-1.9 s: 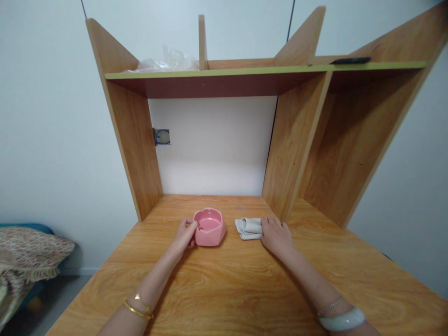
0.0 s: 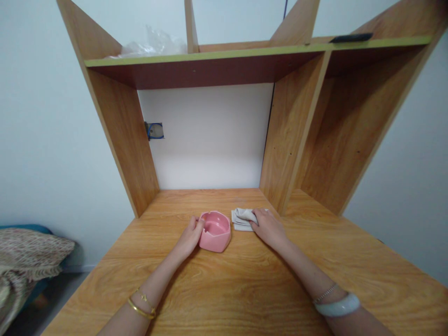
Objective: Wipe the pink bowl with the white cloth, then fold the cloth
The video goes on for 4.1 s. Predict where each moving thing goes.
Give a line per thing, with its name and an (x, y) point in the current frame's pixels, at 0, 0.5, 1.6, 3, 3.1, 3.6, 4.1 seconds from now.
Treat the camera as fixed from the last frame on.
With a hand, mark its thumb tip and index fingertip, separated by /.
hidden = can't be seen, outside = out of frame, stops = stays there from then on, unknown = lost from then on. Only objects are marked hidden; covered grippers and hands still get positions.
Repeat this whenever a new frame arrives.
white cloth: (244, 219) (243, 220) (245, 219) (255, 214) (265, 210) (241, 194) (256, 227)
left hand: (204, 219)/(204, 227) (203, 220)/(203, 227) (204, 220)/(204, 226) (204, 219)/(204, 226) (203, 219)/(204, 226) (204, 217)/(206, 224) (207, 217)/(210, 215)
right hand: (252, 221)/(252, 217) (248, 222)/(252, 218) (255, 217)/(254, 216) (269, 206)/(267, 202) (285, 196)/(282, 192) (254, 199)/(244, 192) (217, 224)/(218, 225)

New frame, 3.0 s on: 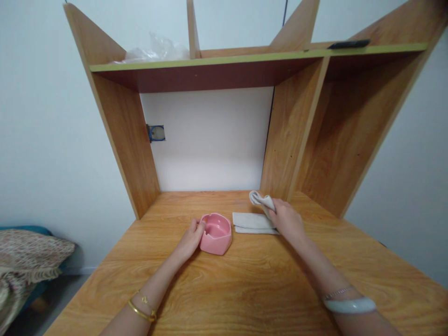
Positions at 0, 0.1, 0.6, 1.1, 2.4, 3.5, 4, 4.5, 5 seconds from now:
pink bowl: (216, 233) (216, 234) (216, 232) (214, 235) (217, 217) (217, 230) (220, 220) (219, 218) (220, 225)
white cloth: (256, 217) (266, 213) (241, 196) (257, 229) (253, 240) (262, 236) (258, 235) (253, 239) (264, 237)
left hand: (205, 221)/(205, 228) (204, 221)/(205, 228) (205, 219)/(207, 226) (208, 219)/(211, 217) (225, 232)/(212, 213) (217, 239)/(212, 213) (219, 228)/(201, 204) (226, 237)/(213, 217) (225, 242)/(217, 218)
right hand: (270, 208)/(268, 205) (286, 199)/(283, 195) (255, 202)/(245, 194) (218, 226)/(219, 227) (226, 224)/(227, 213) (230, 225)/(237, 205) (234, 221)/(234, 206) (226, 224)/(229, 212) (234, 219)/(243, 200)

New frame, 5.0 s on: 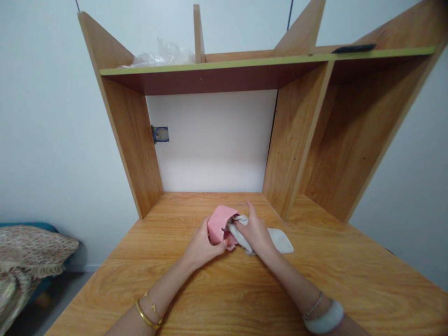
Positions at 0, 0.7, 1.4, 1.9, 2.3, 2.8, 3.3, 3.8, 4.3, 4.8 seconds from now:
pink bowl: (222, 226) (217, 229) (219, 214) (223, 226) (219, 233) (224, 213) (222, 223) (219, 232) (221, 214) (220, 227)
white cloth: (266, 239) (249, 242) (245, 243) (248, 244) (265, 237) (244, 242) (248, 249) (260, 246) (249, 248) (252, 254)
left hand: (227, 243)/(219, 219) (218, 235)/(206, 207) (223, 234)/(209, 210) (225, 240)/(214, 210) (217, 241)/(212, 211) (227, 236)/(207, 207) (224, 240)/(212, 208) (217, 240)/(212, 211) (227, 237)/(207, 206) (224, 243)/(215, 209)
right hand: (236, 221)/(245, 202) (231, 228)/(232, 209) (222, 223)/(228, 211) (235, 226)/(242, 207) (232, 227)/(238, 204) (233, 220)/(232, 210) (227, 225)/(237, 207) (233, 227)/(234, 204) (233, 221)/(234, 207) (231, 226)/(240, 206)

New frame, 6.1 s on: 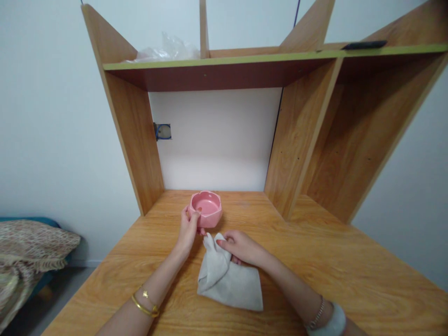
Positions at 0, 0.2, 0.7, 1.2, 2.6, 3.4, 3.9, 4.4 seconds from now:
pink bowl: (206, 209) (210, 210) (223, 213) (260, 210) (266, 213) stops
white cloth: (227, 277) (227, 279) (227, 279) (227, 279) (227, 279) (234, 255) (235, 245) (238, 244)
left hand: (199, 210)/(195, 207) (203, 212)/(198, 207) (223, 225)/(208, 204) (217, 225)/(218, 229) (219, 235)/(216, 243) (203, 225)/(201, 225) (193, 227)/(190, 223) (229, 249)/(236, 245)
right hand: (218, 240)/(222, 249) (224, 223)/(223, 228) (238, 216)/(234, 207) (274, 209)/(270, 199) (239, 268)/(241, 261) (253, 243)/(252, 240) (263, 236)/(264, 232) (260, 230)/(261, 227)

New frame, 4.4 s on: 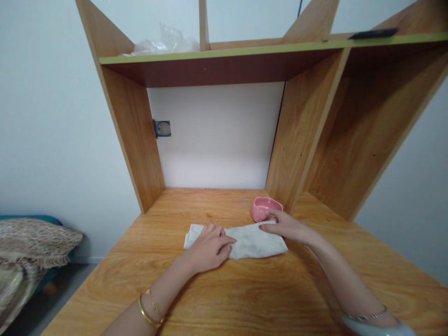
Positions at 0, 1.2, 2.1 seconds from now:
white cloth: (239, 242) (207, 245) (262, 244)
right hand: (261, 228)/(262, 224) (196, 218)/(195, 224) (277, 245)/(274, 226)

